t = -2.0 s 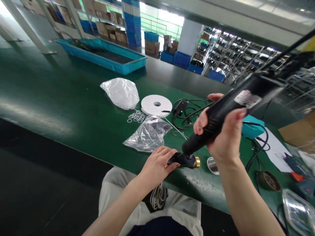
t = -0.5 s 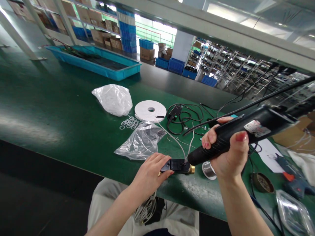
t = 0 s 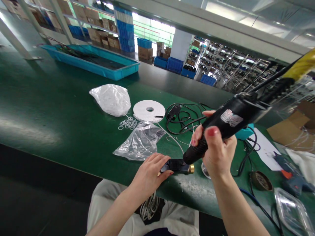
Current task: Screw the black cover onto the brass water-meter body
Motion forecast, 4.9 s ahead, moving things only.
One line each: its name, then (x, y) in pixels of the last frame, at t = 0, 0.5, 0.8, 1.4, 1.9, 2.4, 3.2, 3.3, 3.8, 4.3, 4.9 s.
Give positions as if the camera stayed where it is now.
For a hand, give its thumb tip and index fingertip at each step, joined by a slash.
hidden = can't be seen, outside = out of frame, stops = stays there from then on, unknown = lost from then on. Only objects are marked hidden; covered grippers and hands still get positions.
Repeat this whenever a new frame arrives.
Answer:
black electric screwdriver: (224, 125) (232, 129) (225, 123) (228, 123) (232, 125) (231, 123) (228, 124) (229, 124) (229, 124) (218, 120) (186, 108)
left hand: (171, 171)/(172, 162) (171, 172)/(171, 162) (172, 171)/(172, 160) (172, 170)/(172, 161) (186, 175)/(179, 164) (184, 173)/(177, 167) (183, 172)/(178, 165) (183, 172)/(178, 166) (182, 170)/(179, 164) (182, 172)/(178, 165) (179, 176)/(176, 162)
right hand: (212, 128)/(206, 116) (214, 134)/(207, 121) (195, 133)/(201, 124) (198, 130)/(201, 119) (257, 123)/(207, 111) (202, 125)/(206, 123) (244, 124)/(204, 116) (245, 124)/(203, 117) (192, 135)/(198, 126) (196, 128)/(196, 116) (184, 95)/(183, 98)

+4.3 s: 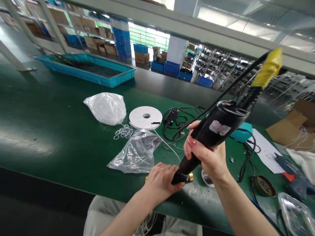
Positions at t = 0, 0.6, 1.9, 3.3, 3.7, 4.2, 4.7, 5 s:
black electric screwdriver: (213, 133) (181, 114) (182, 122) (192, 110) (223, 113) (241, 129) (230, 146) (227, 149)
brass water-meter body with black cover: (177, 178) (175, 178) (164, 182) (173, 178) (177, 178) (176, 179) stops
left hand: (181, 184)/(176, 176) (177, 189)/(174, 174) (160, 191)/(159, 181) (166, 188)/(168, 176) (176, 187)/(176, 175) (177, 188)/(176, 176) stops
right hand: (189, 143)/(190, 129) (179, 102)/(178, 104) (168, 192)/(168, 179) (190, 104)/(189, 108) (232, 99)/(220, 96) (294, 113)/(224, 113) (250, 145)/(218, 130) (215, 149)/(212, 139)

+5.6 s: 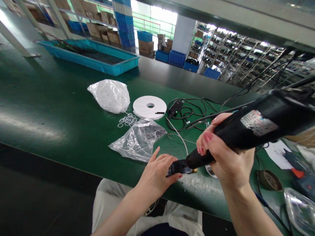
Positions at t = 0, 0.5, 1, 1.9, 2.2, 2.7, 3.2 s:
black electric screwdriver: (241, 129) (241, 128) (239, 126) (229, 124) (234, 124) (260, 132) (238, 141)
brass water-meter body with black cover: (178, 167) (178, 168) (178, 168) (178, 168) (178, 168) (179, 167) (172, 171)
right hand: (204, 133)/(214, 126) (224, 139)/(216, 118) (202, 126)/(209, 124) (200, 125)/(204, 121) (200, 125)/(205, 122) (240, 125)/(238, 119) (203, 138)/(205, 130)

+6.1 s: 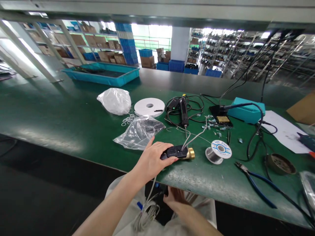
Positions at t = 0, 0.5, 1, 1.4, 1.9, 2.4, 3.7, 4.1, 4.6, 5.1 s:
brass water-meter body with black cover: (176, 153) (175, 153) (175, 152) (176, 152) (174, 152) (172, 147) (172, 152) (171, 153) (171, 151) (169, 150)
black module with blue cap and coiled grey cable: (157, 199) (198, 185) (270, 162) (240, 154) (234, 150) stops
left hand: (176, 159)/(174, 150) (175, 158)/(174, 149) (174, 158)/(173, 149) (175, 158)/(174, 149) (175, 158)/(173, 149) (168, 152)/(168, 145) (169, 158)/(167, 148) (170, 158)/(167, 150) (168, 157)/(167, 150) (163, 156)/(166, 149)

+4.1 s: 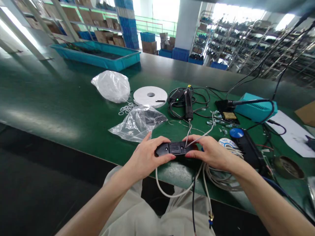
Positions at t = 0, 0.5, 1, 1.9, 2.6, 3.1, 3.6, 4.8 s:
black electric screwdriver: (188, 104) (188, 104) (188, 104) (216, 71) (235, 87) (220, 91) (213, 81) (250, 92)
left hand: (173, 156)/(171, 146) (171, 154)/(170, 146) (166, 153)/(170, 145) (166, 154)/(169, 146) (169, 156)/(168, 146) stops
right hand: (186, 155)/(182, 144) (185, 153)/(180, 143) (193, 100)/(195, 103) (235, 18)/(205, 39) (201, 47)/(197, 43) (158, 85)/(165, 66) (137, 99)/(143, 72) (194, 91)/(202, 71)

